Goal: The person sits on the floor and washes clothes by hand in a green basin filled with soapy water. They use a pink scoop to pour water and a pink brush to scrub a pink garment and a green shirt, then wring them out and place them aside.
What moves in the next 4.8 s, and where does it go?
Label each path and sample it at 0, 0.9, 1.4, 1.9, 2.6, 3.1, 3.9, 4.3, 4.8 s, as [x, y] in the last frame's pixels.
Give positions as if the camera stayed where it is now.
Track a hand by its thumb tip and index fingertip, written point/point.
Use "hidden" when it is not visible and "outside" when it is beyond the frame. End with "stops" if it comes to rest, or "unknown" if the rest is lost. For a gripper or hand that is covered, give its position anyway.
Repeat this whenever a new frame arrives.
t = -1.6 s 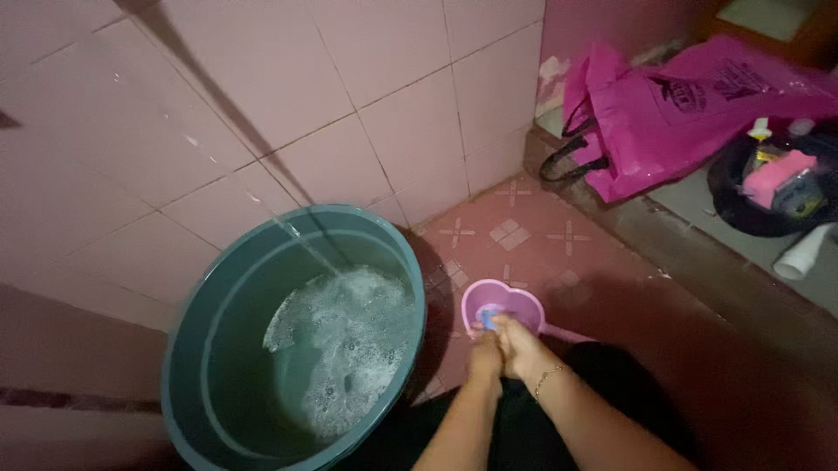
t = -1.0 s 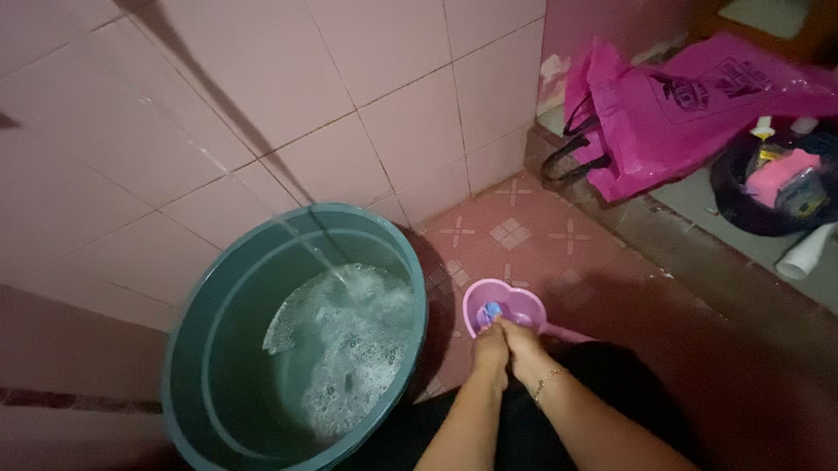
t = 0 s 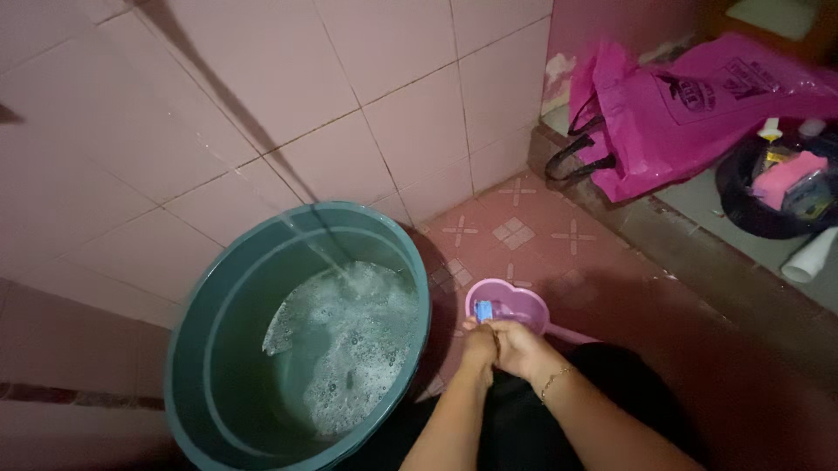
small blue detergent sachet: [484, 311] [499, 324] [503, 315] [504, 318] hidden hidden [274, 185] [291, 195] [364, 210]
left hand: [495, 332]/[503, 335] [499, 338]/[510, 349] [502, 333]/[510, 339] [508, 337]/[512, 348] [422, 317]/[435, 320] [319, 344]/[329, 344] [262, 306]/[272, 307] [268, 314]/[278, 312] [332, 298]/[342, 302]
right hand: [491, 324]/[476, 325] [489, 321]/[486, 325] [494, 315]/[496, 324] [498, 315]/[497, 320] [516, 310]/[516, 315] [509, 275]/[508, 270] [264, 189]/[270, 191] [278, 197]/[283, 198] [347, 209]/[354, 212]

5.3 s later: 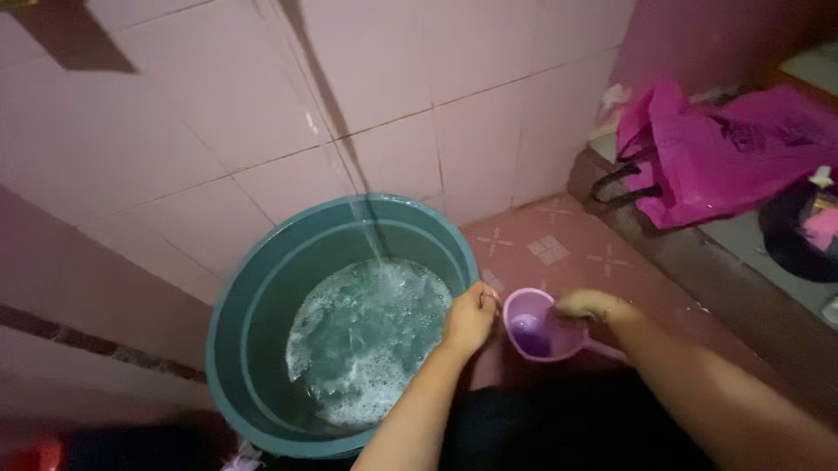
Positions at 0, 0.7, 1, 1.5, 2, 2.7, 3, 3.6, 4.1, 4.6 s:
pink heart-shaped scoop: [542, 326] [542, 326] [542, 326] [542, 326] [542, 326] [542, 326] [542, 326] [542, 326] [539, 333] [562, 228]
small blue detergent sachet: [585, 315] [564, 318] [564, 328] [557, 322] [567, 317] [576, 320] [580, 321] outside outside outside
left hand: [491, 295]/[493, 299] [542, 326]/[536, 334] [546, 333]/[553, 337] [549, 330]/[559, 339] [552, 336]/[560, 337] [539, 327]/[546, 329] [536, 321]/[548, 327] [518, 312]/[527, 311] [507, 329]/[517, 326] [486, 285]/[497, 279]
right hand: [551, 316]/[554, 325] [558, 330]/[550, 328] [554, 347]/[558, 347] [545, 340]/[544, 340] [549, 334]/[549, 339] [544, 334]/[533, 344] [564, 332]/[560, 342] [831, 301]/outside [586, 351]/[591, 347] [589, 289]/[594, 290]

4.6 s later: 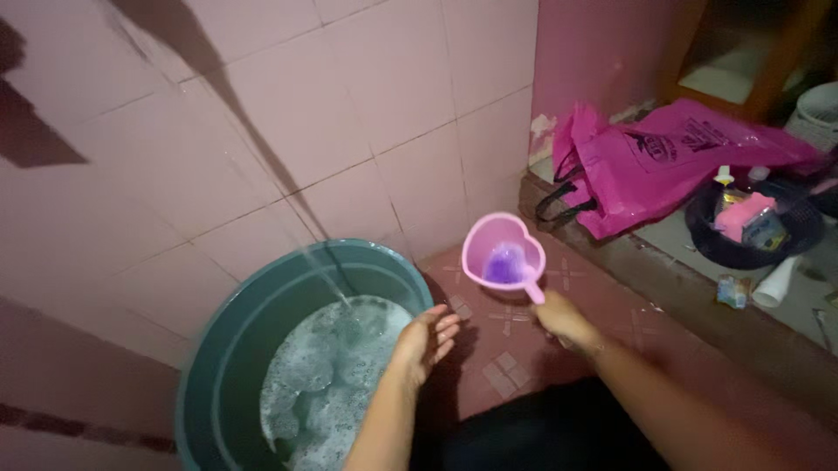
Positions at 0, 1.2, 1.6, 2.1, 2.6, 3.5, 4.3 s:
pink heart-shaped scoop: [504, 254] [326, 255] [321, 253] [310, 254] [308, 257] [341, 262] [352, 260]
left hand: [432, 316]/[444, 309] [290, 349]/[301, 337] [293, 356]/[302, 341] [291, 358]/[303, 341] [292, 363]/[303, 346] [299, 371]/[309, 352] [294, 370]/[304, 356]
right hand: [529, 308]/[535, 308] [334, 294]/[345, 301] [332, 295]/[343, 301] [324, 292]/[336, 299] [322, 297]/[332, 304] [351, 298]/[364, 306] [362, 295]/[372, 305]

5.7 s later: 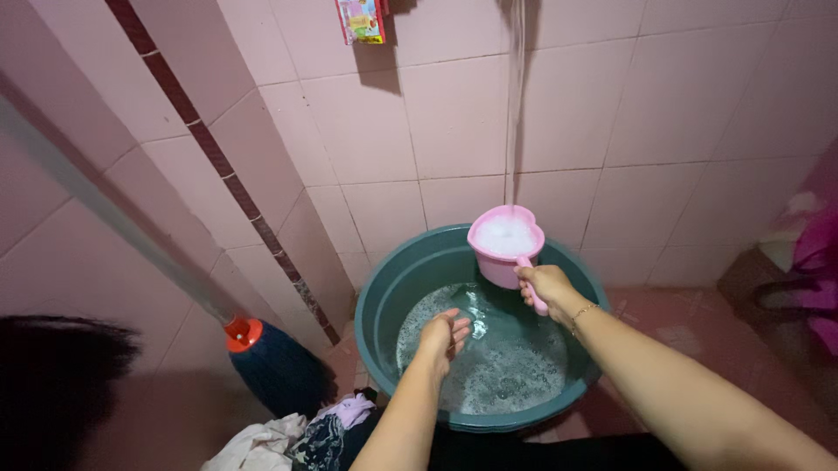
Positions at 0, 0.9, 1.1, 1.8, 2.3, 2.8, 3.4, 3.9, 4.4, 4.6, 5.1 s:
pink heart-shaped scoop: [505, 242] [601, 244] [686, 265] outside outside outside stops
bundle of blue, white and patterned clothes: [304, 441] hidden hidden hidden hidden hidden outside outside outside outside [661, 291]
left hand: [450, 324]/[457, 309] [522, 299]/[531, 292] [584, 310]/[592, 301] [689, 392]/[697, 402] [680, 379]/[684, 376] [499, 297]/[507, 288] outside outside outside outside [748, 362]/[716, 329]
right hand: [516, 270]/[522, 281] [611, 291]/[609, 299] [690, 321]/[696, 335] outside outside [580, 345]/[580, 321] [302, 457]/[283, 406] [294, 455]/[285, 386] [404, 443]/[396, 411] [524, 411]/[500, 384] [720, 223]/[730, 194]

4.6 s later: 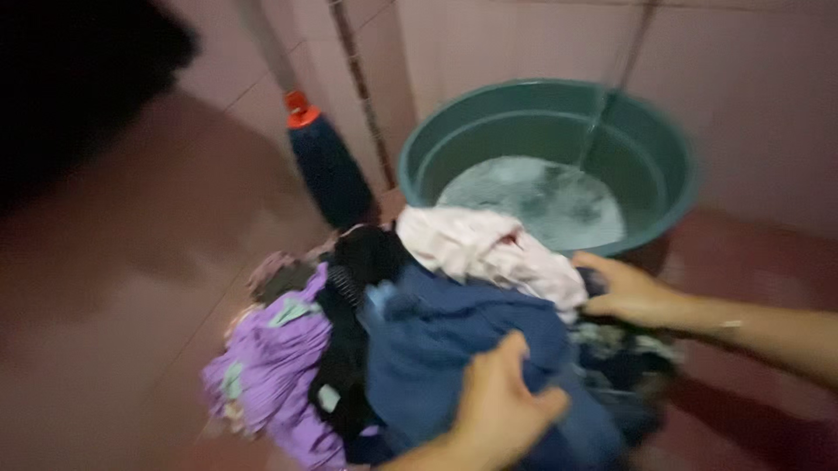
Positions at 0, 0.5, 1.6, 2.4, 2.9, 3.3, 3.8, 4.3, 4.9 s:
bundle of blue, white and patterned clothes: [491, 340] [829, 245] [714, 190] stops
bundle of purple, black and brown clothes: [395, 385] [395, 385] [395, 385] [440, 400] [703, 330] [680, 301] stops
bundle of dark pinstriped, tan and navy clothes: hidden hidden hidden hidden [473, 352] [473, 352] [473, 352] [426, 349] [473, 356]
left hand: [553, 383]/[527, 361] outside [353, 331]/[291, 310] [441, 378]/[440, 377] [715, 266]/[705, 261] [610, 291]/[605, 282] [386, 343]/[372, 339] [404, 313]/[373, 323] [459, 324]/[452, 337]
right hand: [585, 309]/[567, 279] outside [424, 418]/[395, 324] [530, 376]/[515, 359] [805, 212]/[803, 183] [780, 226]/[801, 222] [514, 372]/[488, 309] [448, 371]/[433, 299] [507, 329]/[493, 321]

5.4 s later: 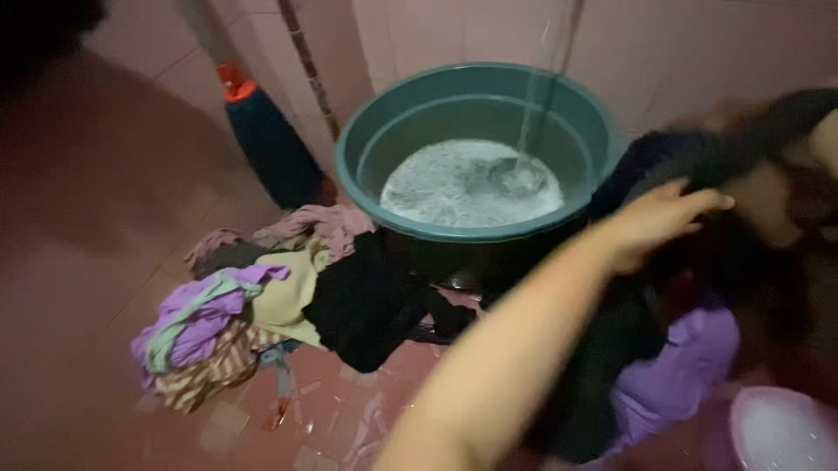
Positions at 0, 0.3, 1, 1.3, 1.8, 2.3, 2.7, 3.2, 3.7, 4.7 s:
bundle of dark pinstriped, tan and navy clothes: [655, 249] [600, 384] stops
lilac and mint garment: [196, 317] [196, 317] [196, 317] [208, 283] [303, 297] [681, 91] [696, 202] [686, 181] stops
black garment: [369, 304] [369, 304] [369, 304] [369, 304] [394, 302] [752, 167] [758, 172] [767, 179] [767, 179] hidden
pink and white striped garment: [216, 366] [216, 366] [216, 366] [219, 333] [216, 319] [496, 263] [594, 308] [580, 266] [574, 265] [641, 225]
left hand: [728, 195]/[701, 185] [492, 271]/[492, 274] [214, 321]/[138, 292] [215, 317]/[175, 303] [307, 318]/[291, 293] [659, 130]/[657, 96] [664, 255]/[637, 234] [365, 337]/[366, 288] [398, 345]/[393, 332] [344, 335]/[328, 297]
right hand: [755, 151]/[749, 138] [733, 178]/[747, 169] [354, 280]/[367, 233] [354, 328]/[331, 277] [437, 298]/[420, 290] [745, 119]/[725, 106] [709, 160]/[762, 126] [533, 335]/[491, 289] [535, 308]/[519, 292] [541, 313]/[522, 274]

